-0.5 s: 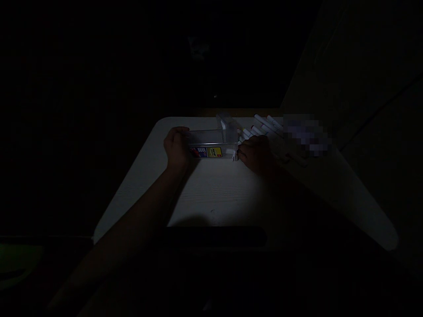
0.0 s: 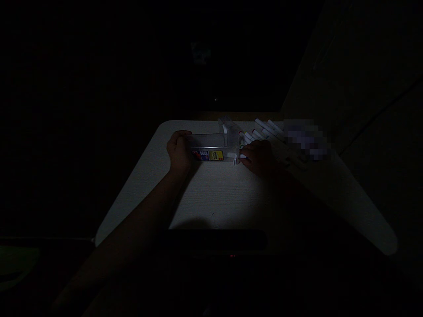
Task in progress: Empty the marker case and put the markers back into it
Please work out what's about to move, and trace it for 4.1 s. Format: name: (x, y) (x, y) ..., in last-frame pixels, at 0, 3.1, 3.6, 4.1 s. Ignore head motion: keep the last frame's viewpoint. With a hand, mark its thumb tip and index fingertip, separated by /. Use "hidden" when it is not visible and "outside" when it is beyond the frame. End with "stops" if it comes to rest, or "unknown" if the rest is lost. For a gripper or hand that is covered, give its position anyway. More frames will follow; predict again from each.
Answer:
right hand: (242, 158)/(239, 156) (286, 139)/(282, 138) (279, 139)/(277, 137) (233, 159)/(234, 156)

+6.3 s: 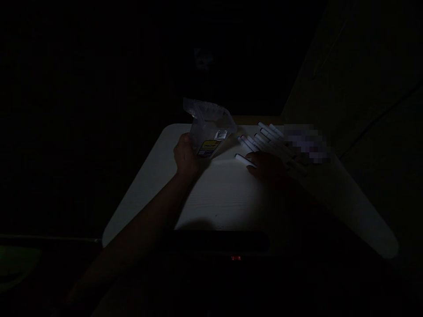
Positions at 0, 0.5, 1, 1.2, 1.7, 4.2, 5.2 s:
white marker with green ends: (251, 164) (263, 152) (276, 138) (288, 130) (276, 130) hidden (224, 142)
white marker with blue ends: hidden hidden hidden hidden hidden (255, 157) (276, 131)
right hand: (249, 166)/(246, 159) (261, 147)/(262, 130) (277, 136)/(302, 107) (290, 131)/(322, 107) (292, 130)/(316, 116) (257, 159)/(253, 151) unknown

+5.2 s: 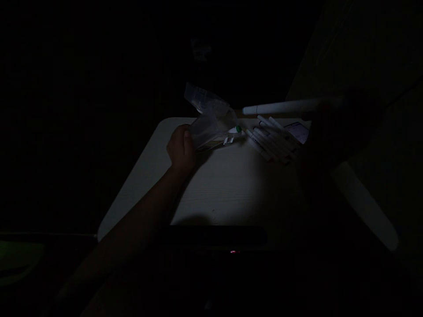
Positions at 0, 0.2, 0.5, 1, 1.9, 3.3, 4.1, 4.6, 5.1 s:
white marker with blue ends: (276, 122) (283, 112) (261, 124) (236, 136) (220, 139) (219, 136) (217, 136) (220, 140) (218, 140)
white marker with pink ends: (260, 145) (260, 145) (260, 145) (260, 145) (260, 145) (259, 153) (260, 139) (267, 131) (279, 119)

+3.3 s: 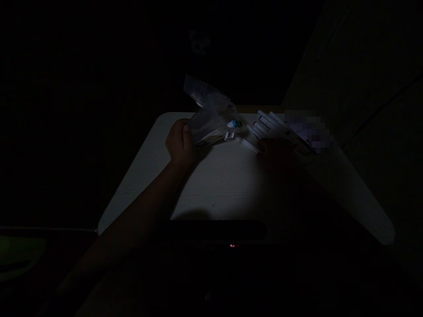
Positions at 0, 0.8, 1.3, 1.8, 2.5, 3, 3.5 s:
white marker with pink ends: (258, 149) (259, 133) (267, 125) (278, 113) (240, 128) (234, 132) (230, 134)
right hand: (260, 153)/(258, 150) (267, 122)/(272, 114) unknown

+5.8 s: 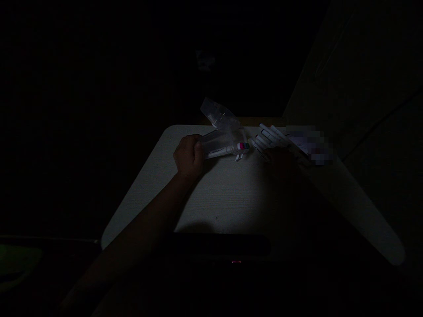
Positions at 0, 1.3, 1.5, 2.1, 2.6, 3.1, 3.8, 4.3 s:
white marker with yellow ends: (263, 154) (263, 147) (267, 149) (287, 131) (268, 136) (248, 145) (239, 148) (229, 150)
right hand: (259, 158)/(261, 149) (270, 142)/(270, 135) (274, 135)/(278, 126) (334, 120)/(311, 106) (302, 127)/(306, 121) (284, 131)/(284, 125) (271, 138)/(272, 129) (274, 138)/(269, 131)

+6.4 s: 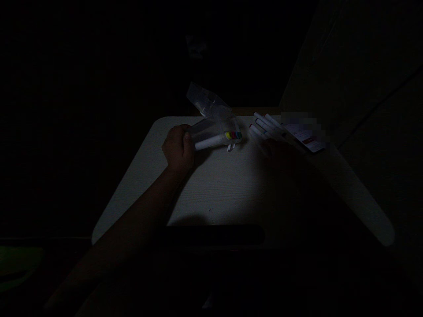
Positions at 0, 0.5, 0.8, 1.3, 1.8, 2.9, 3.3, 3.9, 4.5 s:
white marker with dark ends: (260, 145) (260, 144) (259, 136) (267, 132) hidden (240, 128) (232, 132) (219, 133) (219, 134)
right hand: (264, 158)/(261, 147) (264, 150)/(259, 140) (266, 135)/(262, 125) (276, 120)/(281, 106) unknown

